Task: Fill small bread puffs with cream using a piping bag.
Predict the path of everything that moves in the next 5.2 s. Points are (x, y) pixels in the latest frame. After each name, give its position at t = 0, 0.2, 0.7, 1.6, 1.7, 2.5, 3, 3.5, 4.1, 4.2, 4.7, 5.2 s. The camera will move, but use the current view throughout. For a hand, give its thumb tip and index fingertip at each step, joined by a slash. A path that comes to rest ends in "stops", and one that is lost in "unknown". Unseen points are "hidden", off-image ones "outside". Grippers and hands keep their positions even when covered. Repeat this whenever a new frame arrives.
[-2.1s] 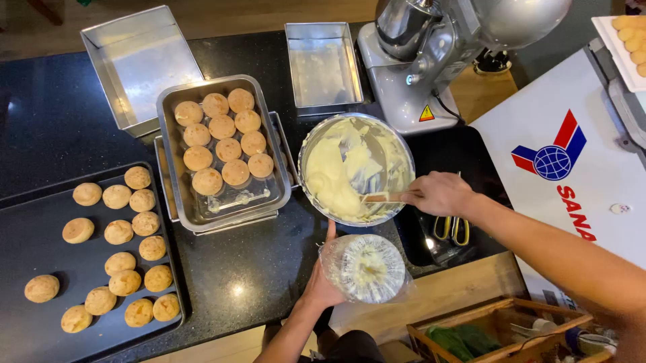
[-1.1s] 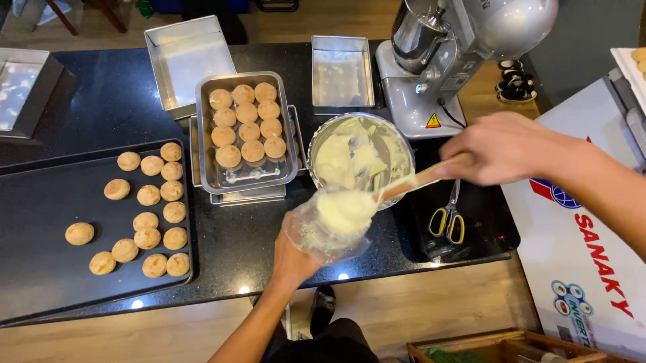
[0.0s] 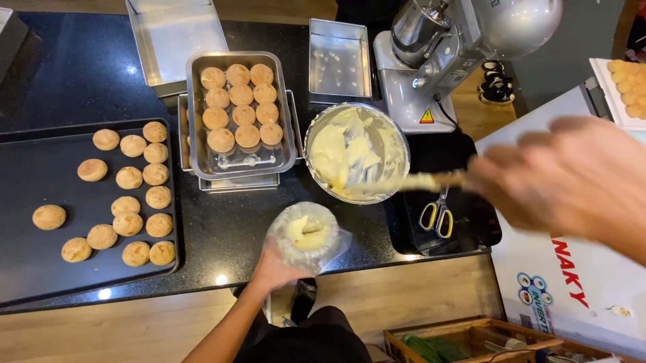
wooden-handled spatula: (414, 183) (395, 149) (368, 189) (399, 173) (431, 147) (372, 169) (403, 153) (392, 197) (399, 161) (388, 173) (398, 183) (398, 183)
clear plastic piping bag: (307, 235) (335, 228) (353, 221) (310, 202) (309, 204) (350, 212) (320, 200) (331, 216) (287, 238) (285, 242) (278, 238) (276, 230)
clear plastic cup: (305, 238) (331, 230) (350, 220) (315, 199) (313, 202) (353, 202) (329, 197) (343, 218) (289, 240) (286, 243) (270, 243) (270, 243)
left hand: (316, 271)/(303, 226) (335, 264)/(318, 196) (351, 255)/(326, 188) (333, 240)/(317, 206) (327, 244)/(314, 207) (348, 242)/(326, 173) (322, 236)/(306, 187) (342, 257)/(322, 212) (291, 266)/(277, 229) (288, 264)/(274, 227) (233, 263)/(243, 245) (229, 228)/(235, 233)
right hand: (476, 189)/(500, 179) (430, 157)/(444, 157) (389, 199)/(399, 217) (460, 183)/(438, 166) (481, 152)/(495, 140) (390, 180)/(397, 186) (433, 175)/(434, 189) (419, 200)/(411, 195) (419, 163)/(431, 170) (415, 175)/(415, 190) (328, 229)/(309, 236) (330, 201)/(317, 202)

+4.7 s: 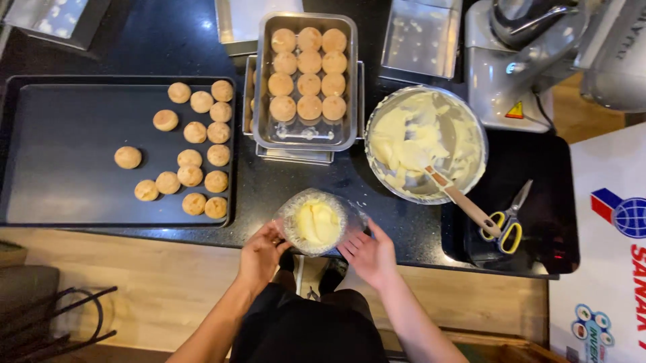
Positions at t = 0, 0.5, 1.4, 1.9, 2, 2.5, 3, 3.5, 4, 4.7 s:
clear plastic piping bag: (316, 222) (316, 217) (244, 144) (376, 48) (403, 52) (418, 112) (474, 117) (454, 139) (462, 149) (452, 162)
left hand: (270, 240)/(281, 224) (270, 206)/(275, 212) (372, 20)/(333, 2) (586, 137)/(506, 99) (577, 139)/(521, 118) (460, 97)/(418, 51) (512, 90)/(514, 62) (453, 157)/(468, 130) (460, 168)/(465, 130) (330, 149)/(318, 109)
right hand: (367, 221)/(346, 224) (375, 198)/(361, 196) outside (399, 101)/(395, 69) (404, 103)/(397, 71) (413, 102)/(403, 95) (502, 86)/(466, 79) (507, 113)/(477, 93) (509, 135)/(480, 113) (513, 155)/(494, 172)

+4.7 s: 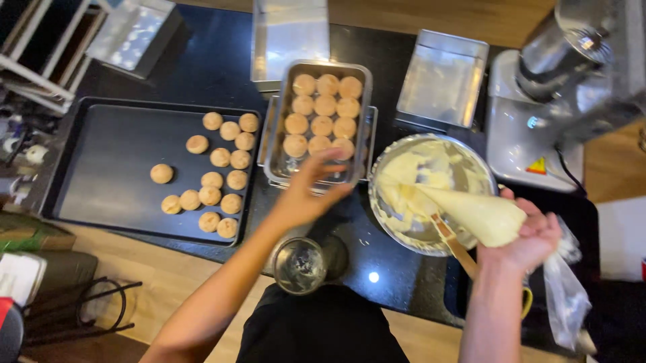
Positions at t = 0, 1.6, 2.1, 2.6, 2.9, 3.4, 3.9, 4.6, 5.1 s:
clear plastic piping bag: (482, 215) (495, 219) (500, 223) (506, 227) (494, 221) (529, 235) (533, 237) (523, 230) (523, 231)
small round bread puff: (220, 157) (220, 157) (220, 157) (231, 145) (306, 130) (454, 178) (454, 187) (446, 187) (445, 188)
left hand: (347, 190)/(340, 151) (220, 193)/(215, 181) (230, 155)/(220, 142) (230, 145)/(226, 138) (299, 131)/(296, 116) (447, 178)/(458, 159) (458, 205)/(463, 173) (452, 205)/(455, 173) (452, 206)/(456, 175)
right hand: (554, 219)/(528, 235) (533, 236)/(537, 238) unknown

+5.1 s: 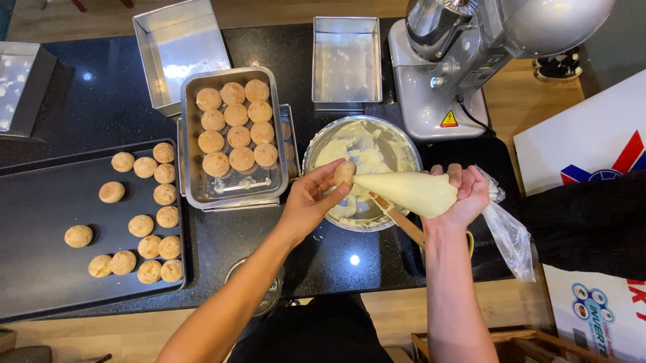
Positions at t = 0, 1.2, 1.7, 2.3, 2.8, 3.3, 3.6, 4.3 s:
clear plastic piping bag: (417, 193) (443, 206) (446, 212) (442, 204) (421, 205) (417, 197) (401, 203) (417, 210)
small round bread puff: (344, 174) (346, 197) (353, 228) (270, 180) stops
small round bread puff: (168, 217) (168, 217) (168, 217) (168, 217) (171, 214) (174, 200) (313, 185) (335, 193)
left hand: (347, 190)/(346, 161) (348, 212)/(352, 183) (346, 242)/(361, 223) (261, 174)/(256, 168) (167, 214)/(161, 209) (155, 200)/(152, 192) (290, 188)/(294, 171) (329, 204)/(330, 178)
right hand: (472, 169)/(464, 196) (506, 191)/(494, 214) (518, 202)/(504, 224) (487, 199)/(482, 218) (433, 163)/(429, 172) (458, 205)/(450, 195) (454, 183)/(450, 208) (479, 180)/(470, 214)

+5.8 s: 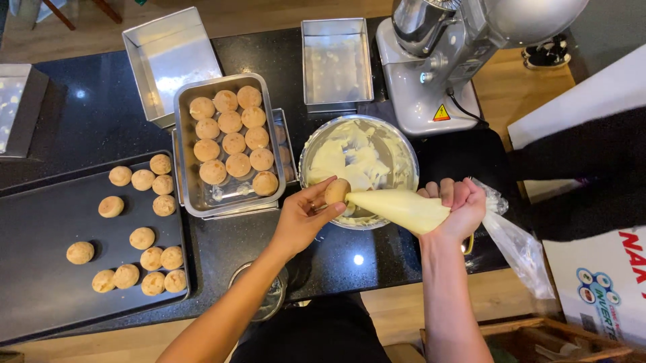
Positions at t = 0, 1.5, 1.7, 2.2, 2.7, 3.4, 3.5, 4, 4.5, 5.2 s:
clear plastic piping bag: (409, 210) (444, 216) (433, 212) (448, 207) (460, 204) (374, 196) (374, 197) (376, 206) (372, 208) (371, 205)
small round bread puff: (336, 193) (271, 189) (225, 187) (236, 186) stops
small round bread puff: (163, 185) (163, 185) (163, 185) (155, 178) (147, 172) (284, 189) (292, 191) (300, 195) (300, 198) (306, 195)
left hand: (340, 208)/(336, 179) (280, 209)/(281, 177) (235, 194)/(218, 174) (148, 178)/(148, 172) (143, 170)/(144, 169) (266, 190)/(269, 172) (274, 192)/(280, 176) (293, 208)/(295, 184) (296, 208)/(297, 185) (303, 204)/(306, 184)
right hand: (468, 180)/(459, 208) (516, 202)/(501, 229) (496, 194)/(486, 215) unknown

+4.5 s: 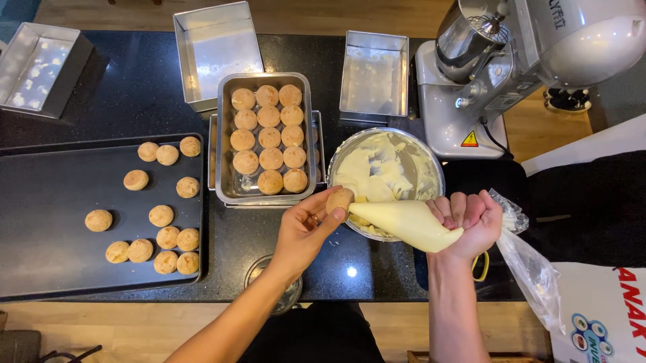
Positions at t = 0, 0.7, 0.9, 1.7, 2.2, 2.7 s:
clear plastic piping bag: (414, 223) (411, 220) (412, 220) (427, 225) (445, 229) (453, 235)
small round bread puff: (339, 203) (345, 201) (346, 200) (360, 200) (353, 197) (248, 184)
left hand: (341, 212)/(341, 190) (348, 209)/(349, 190) (349, 207)/(350, 188) (363, 214)/(363, 189) (357, 212)/(357, 186) (254, 189)/(249, 173)
right hand: (487, 193)/(470, 226) (481, 191)/(466, 223) (480, 191)/(465, 221) (487, 204)/(479, 229) (514, 217)/(500, 241) (517, 226)/(502, 252)

